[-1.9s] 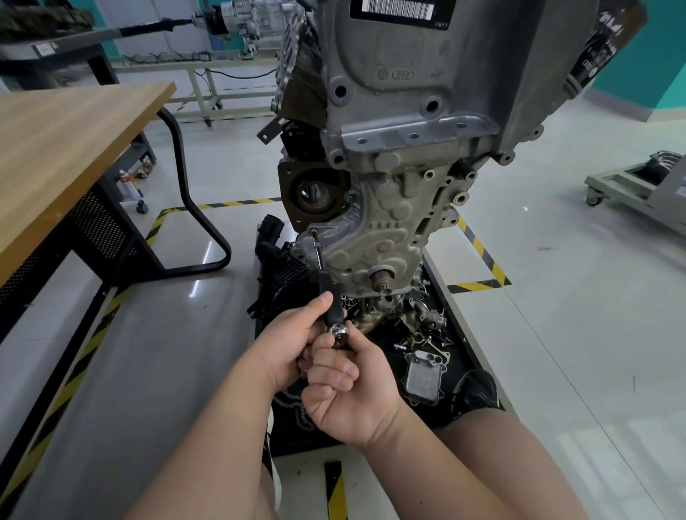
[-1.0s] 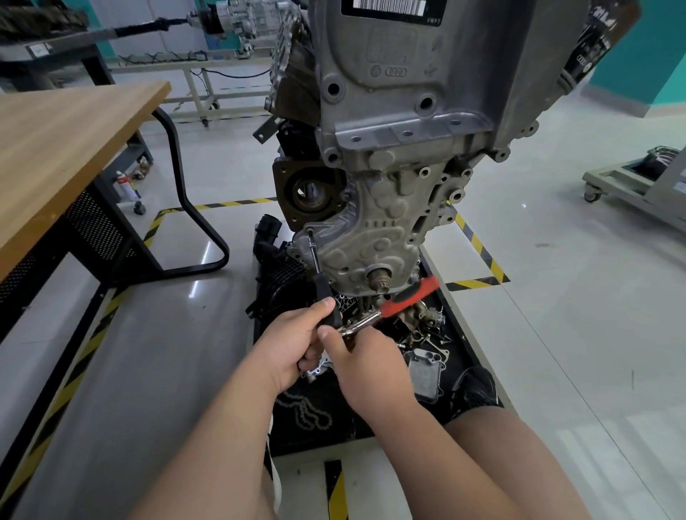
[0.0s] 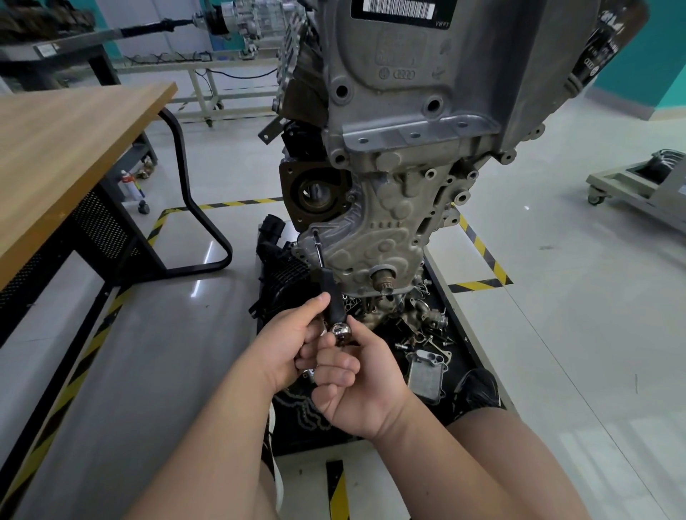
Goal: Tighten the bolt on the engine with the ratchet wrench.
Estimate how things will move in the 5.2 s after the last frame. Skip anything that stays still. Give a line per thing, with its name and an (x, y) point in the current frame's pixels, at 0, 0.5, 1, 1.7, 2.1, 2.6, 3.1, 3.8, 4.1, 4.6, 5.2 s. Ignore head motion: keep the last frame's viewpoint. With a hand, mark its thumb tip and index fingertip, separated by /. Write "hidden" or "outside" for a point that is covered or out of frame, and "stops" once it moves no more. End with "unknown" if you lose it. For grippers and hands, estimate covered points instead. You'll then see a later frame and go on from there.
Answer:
small chrome socket: (308, 374) (306, 373) (318, 372) (318, 373) (310, 373) (307, 374) (315, 377) (322, 374) (320, 374) (315, 377) (303, 374)
left hand: (330, 295)/(309, 333) (332, 294)/(319, 326) (335, 297)/(316, 332) (338, 293)/(344, 323) (332, 297)/(333, 330) (330, 299)/(321, 329) (334, 302)/(312, 341) (336, 303)/(323, 337) (337, 302)/(319, 332) (335, 298)/(317, 339) (328, 292)/(345, 320)
right hand: (342, 311)/(327, 341) (342, 316)/(329, 340) (340, 317)/(316, 358) (339, 316)/(327, 362) (343, 313)/(322, 354) (343, 315)/(333, 346) (351, 312)/(330, 346) (330, 320)/(354, 353) (325, 324)/(353, 348) (347, 308)/(327, 348) (339, 312)/(326, 341)

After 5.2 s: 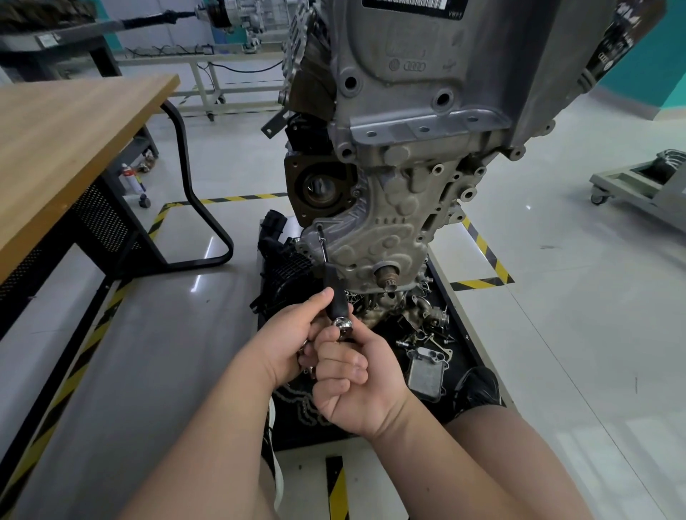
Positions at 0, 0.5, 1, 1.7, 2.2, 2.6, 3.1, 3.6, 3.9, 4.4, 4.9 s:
small chrome socket: (307, 370) (316, 370) (321, 370) (320, 370) (314, 371) (320, 369) (322, 367) (320, 368) (319, 368) (320, 369) (311, 368)
left hand: (332, 288)/(349, 316) (338, 290)/(316, 329) (342, 296)/(328, 327) (344, 292)/(358, 312) (338, 293)/(315, 332) (345, 298)/(324, 330) (344, 298)/(342, 316) (345, 296)/(346, 313) (340, 292)/(353, 309) (339, 286)/(352, 305) (334, 286)/(349, 306)
right hand: (343, 308)/(331, 337) (349, 306)/(326, 343) (326, 320)/(355, 349) (345, 306)/(325, 350) (351, 302)/(336, 333) (356, 305)/(331, 347) (322, 323)/(355, 329) (329, 318)/(353, 332) (334, 316)/(342, 343) (357, 306)/(328, 351) (353, 315)/(323, 337)

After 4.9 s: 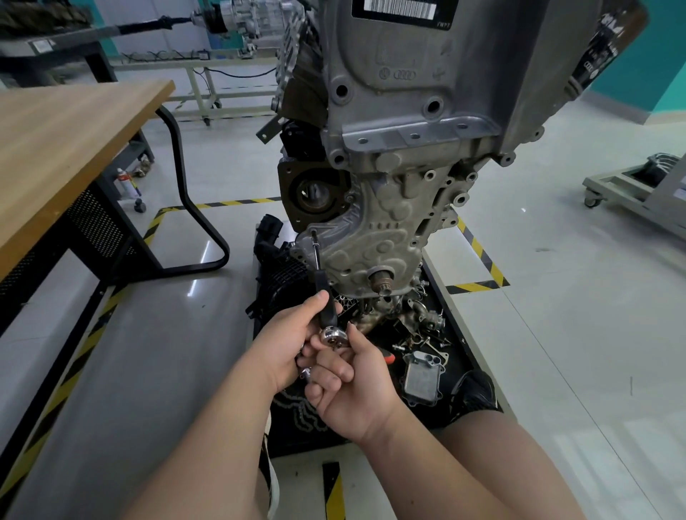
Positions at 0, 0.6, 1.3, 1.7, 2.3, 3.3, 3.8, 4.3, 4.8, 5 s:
red-handled ratchet wrench with extension: (333, 332) (346, 330) (342, 335) (332, 339) (348, 335) (412, 344) (415, 347) (425, 356) (414, 359) (413, 360)
small chrome socket: (305, 374) hidden hidden hidden hidden (299, 312) (306, 309) (309, 309) (297, 307) (296, 308)
left hand: (328, 292)/(343, 312) (338, 298)/(338, 320) (342, 294)/(331, 319) (340, 292)/(328, 316) (310, 282)/(328, 304) (297, 299)/(310, 301) (305, 296)/(313, 303) (308, 294)/(321, 298) (298, 286)/(308, 298) (297, 285)/(307, 296)
right hand: (347, 320)/(317, 343) (323, 325)/(351, 359) (346, 315)/(335, 350) (344, 319)/(324, 355) (334, 312)/(329, 324) (391, 326)/(392, 337) (395, 328)/(397, 340) (405, 339)/(402, 351) (391, 342)/(391, 359) (392, 343)/(386, 353)

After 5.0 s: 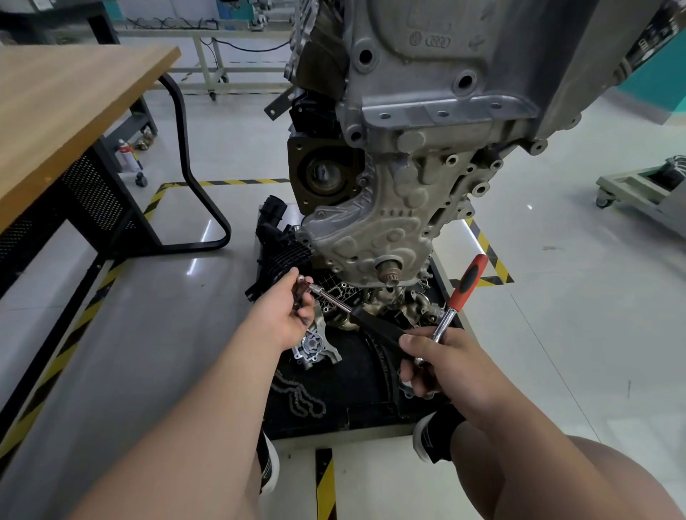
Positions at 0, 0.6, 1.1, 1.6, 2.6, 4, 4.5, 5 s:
red-handled ratchet wrench with extension: (420, 356) (400, 365) (382, 371) (368, 371) (361, 358) (367, 375) (356, 369) (360, 372)
left hand: (301, 270)/(311, 282) (308, 265)/(315, 272) (317, 266)/(322, 273) (320, 258)/(325, 265) (315, 254)/(317, 261) (332, 263)/(334, 274) (332, 263)/(333, 273) (337, 274)/(340, 277)
right hand: (399, 336)/(393, 346) (382, 346)/(373, 361) (362, 355)/(352, 360) (348, 354)/(337, 353) (344, 342)/(336, 338) (354, 359)/(354, 353) (344, 353)/(337, 350) (349, 356)/(343, 358)

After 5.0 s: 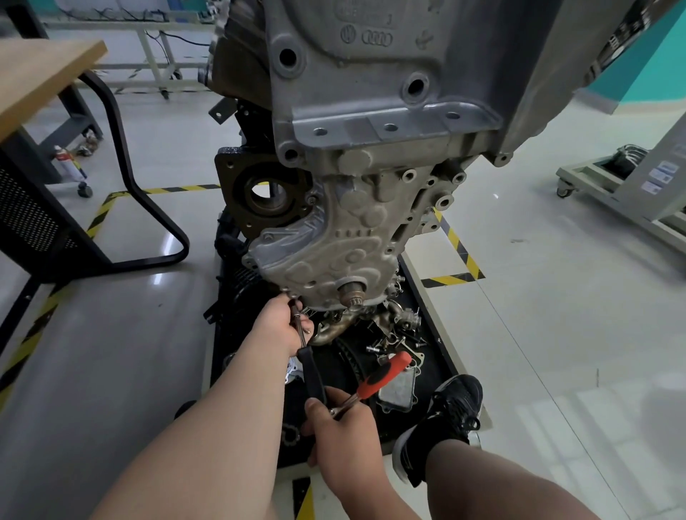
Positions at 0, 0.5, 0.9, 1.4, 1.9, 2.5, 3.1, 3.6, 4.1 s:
red-handled ratchet wrench with extension: (325, 413) (321, 412) (321, 402) (305, 395) (311, 401) (315, 402) (310, 406) (319, 408) (309, 407)
left hand: (297, 296)/(299, 301) (291, 292)/(293, 301) (293, 291)/(292, 310) (290, 291)/(290, 310) (289, 296)/(293, 310) (311, 344)/(314, 374) (317, 346)/(297, 373) (315, 343)/(292, 370) (308, 349)/(300, 377)
right hand: (309, 399)/(302, 404) (307, 398)/(299, 403) (308, 388)/(300, 388) (287, 382)/(292, 392) (296, 378)/(287, 394) (311, 367)/(290, 387) (291, 405)/(310, 388) (308, 404)/(295, 406) (317, 398)/(280, 410)

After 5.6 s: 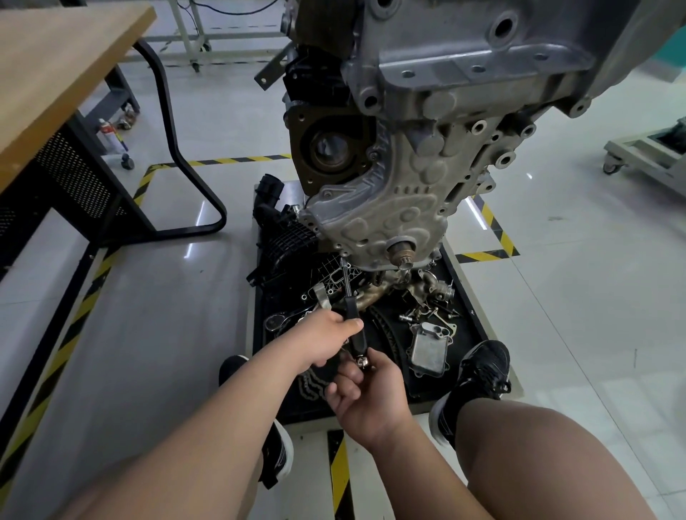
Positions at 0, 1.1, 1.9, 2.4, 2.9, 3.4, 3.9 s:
right hand: (362, 350)/(343, 357) (353, 351)/(367, 324) (362, 345)/(337, 350) (358, 345)/(333, 352) (348, 349)/(365, 326) (361, 345)/(357, 334) (367, 344)/(341, 352)

